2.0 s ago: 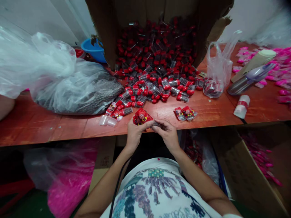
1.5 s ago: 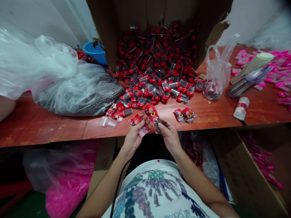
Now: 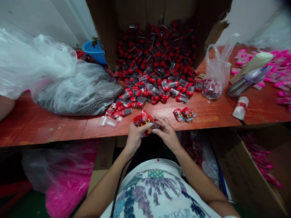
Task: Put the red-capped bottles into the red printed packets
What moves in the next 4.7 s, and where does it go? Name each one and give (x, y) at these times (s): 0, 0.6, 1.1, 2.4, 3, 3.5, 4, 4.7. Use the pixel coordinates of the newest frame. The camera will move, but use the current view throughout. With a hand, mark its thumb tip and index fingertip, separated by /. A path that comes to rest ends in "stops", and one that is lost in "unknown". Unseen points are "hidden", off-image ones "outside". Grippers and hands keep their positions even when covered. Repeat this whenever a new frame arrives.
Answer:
stack of red printed packets: (138, 121) (147, 124) (142, 121) (142, 120) (142, 121) (141, 121) (140, 121) (140, 123)
red-capped bottle: (151, 122) (175, 115) (173, 116) stops
red-capped bottle: (182, 98) (182, 98) (182, 98) (164, 110) (152, 120) (152, 122) (151, 122) (158, 120)
left hand: (152, 124)/(149, 121) (152, 122)/(151, 117) (149, 120)/(147, 117) (142, 114)/(142, 114) (143, 113)/(142, 114) (141, 114)/(141, 114) (142, 114)/(140, 115) (146, 118)/(144, 118)
right hand: (154, 129)/(155, 116) (174, 120)/(175, 112) (152, 121)/(151, 113) (165, 112)/(162, 107) (154, 125)/(152, 119) (154, 126)/(151, 120) (153, 126)/(152, 120) (154, 122)/(158, 117)

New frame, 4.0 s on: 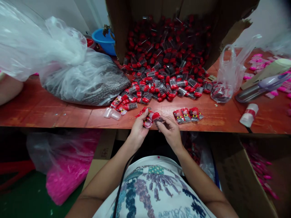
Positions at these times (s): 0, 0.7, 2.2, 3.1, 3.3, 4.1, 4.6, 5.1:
stack of red printed packets: (145, 117) (146, 119) (143, 115) (144, 115) (143, 115) (154, 120) (154, 118) (141, 116)
red-capped bottle: (158, 119) (165, 118) (158, 120) (159, 118) (159, 118) (168, 115) (179, 115) hidden
left hand: (148, 110)/(147, 110) (152, 115)/(150, 113) (157, 119)/(152, 115) (158, 120)/(153, 114) (158, 120)/(153, 113) (163, 122)/(162, 120) (161, 117)/(159, 114) (146, 112)/(145, 111)
right hand: (159, 123)/(158, 117) (160, 119)/(164, 114) (158, 125)/(159, 119) (162, 123)/(163, 116) (160, 124)/(162, 116) (172, 119)/(171, 113) (162, 120)/(162, 112) (164, 92)/(164, 89)

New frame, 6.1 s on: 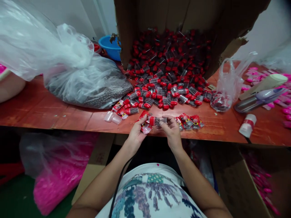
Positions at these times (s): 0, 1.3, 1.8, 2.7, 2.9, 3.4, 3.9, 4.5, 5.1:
left hand: (147, 116)/(148, 114) (152, 118)/(147, 114) (151, 119)/(146, 114) (156, 125)/(150, 117) (157, 124)/(150, 118) (157, 125)/(151, 119) (157, 126)/(153, 122) (157, 125)/(152, 123) (155, 126)/(150, 119)
right hand: (161, 122)/(164, 118) (165, 126)/(168, 122) (161, 128)/(166, 125) (159, 131)/(162, 125) (159, 132)/(161, 126) (159, 132)/(160, 125) (158, 131)/(160, 125) (158, 131)/(158, 126) (158, 131)/(159, 122)

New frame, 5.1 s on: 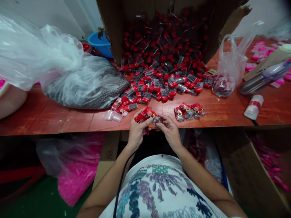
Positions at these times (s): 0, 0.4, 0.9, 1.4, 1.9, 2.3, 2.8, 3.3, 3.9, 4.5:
stack of red printed packets: (140, 118) (143, 120) (160, 116) (191, 117) (198, 124) (166, 114) (140, 127) (124, 119) (127, 113) (132, 123)
red-capped bottle: (153, 117) (154, 119) (170, 118) (198, 119) hidden hidden hidden hidden hidden hidden
red packet with bottle inside: (187, 111) (187, 111) (187, 111) (204, 114) hidden hidden hidden hidden hidden hidden
red packet with bottle inside: (198, 110) (198, 110) (198, 110) (211, 116) hidden hidden hidden hidden hidden hidden
red-capped bottle: hidden hidden hidden hidden hidden hidden hidden (160, 98) (159, 105) (160, 110)
left hand: (153, 119)/(148, 113) (156, 121)/(150, 111) (170, 119)/(164, 110) (201, 124)/(197, 114) (210, 120)/(203, 116) (172, 111)/(171, 107) (147, 123)/(144, 121) (129, 118)/(128, 119) (133, 112)/(132, 113) (138, 121)/(136, 119)
right hand: (158, 124)/(158, 115) (156, 127)/(156, 114) (175, 123)/(176, 113) (202, 118)/(202, 113) (214, 133)/(213, 132) (175, 115)/(173, 115) (152, 122)/(145, 120) (158, 100)/(158, 93) (160, 107)/(159, 100) (158, 90)/(155, 89)

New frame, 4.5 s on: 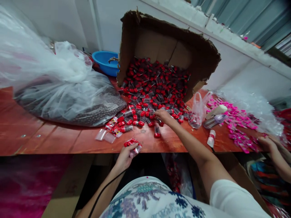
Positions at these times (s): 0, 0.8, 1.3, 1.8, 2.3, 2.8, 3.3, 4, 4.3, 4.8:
stack of red printed packets: (133, 146) (155, 147) (151, 158) (147, 155) (145, 144) (142, 143) (138, 146) (142, 145) (140, 145) (143, 143)
red-capped bottle: (157, 131) (157, 131) (157, 131) (153, 146) (148, 138) stops
red-capped bottle: hidden (153, 122) (152, 128) (158, 132) (158, 132) (158, 132) (158, 132) (158, 132) (158, 132) hidden
left hand: (138, 144)/(137, 142) (163, 149)/(161, 143) (162, 160)/(160, 153) (156, 158)/(156, 153) (153, 145)/(152, 141) (149, 143)/(148, 140) (147, 146)/(146, 142) (149, 146)/(148, 143) (148, 146)/(147, 142) (151, 144)/(150, 141)
right hand: (155, 117)/(153, 116) (164, 129)/(157, 125) (169, 142)/(159, 135) (159, 168)/(160, 142) (158, 114)/(157, 115) (156, 115)/(155, 117) (161, 116)/(159, 115) (161, 118)/(160, 118) (161, 117)/(160, 118) (155, 132)/(152, 131)

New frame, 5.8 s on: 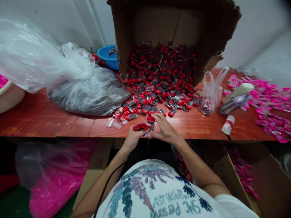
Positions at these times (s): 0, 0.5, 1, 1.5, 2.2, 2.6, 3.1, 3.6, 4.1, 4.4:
stack of red printed packets: (141, 128) (136, 128) (141, 130) (139, 131) (145, 127) (144, 130) (146, 135) (136, 136) stops
red-capped bottle: (151, 122) (155, 125) (153, 126) (155, 125) (154, 127) (154, 127) (155, 130) stops
left hand: (149, 130)/(149, 125) (144, 126)/(142, 124) (147, 129)/(145, 128) (145, 130)/(143, 128) (151, 128)/(151, 126) (151, 131)/(151, 129) (153, 135)/(152, 131) (142, 135)/(141, 134) stops
right hand: (150, 136)/(151, 114) (154, 133)/(154, 119) (149, 131)/(149, 122) (152, 129)/(156, 119) (155, 132)/(155, 120) (153, 131)/(152, 122) (154, 127)/(154, 121) (147, 127)/(144, 124) (154, 123)/(153, 120) (156, 121)/(156, 118)

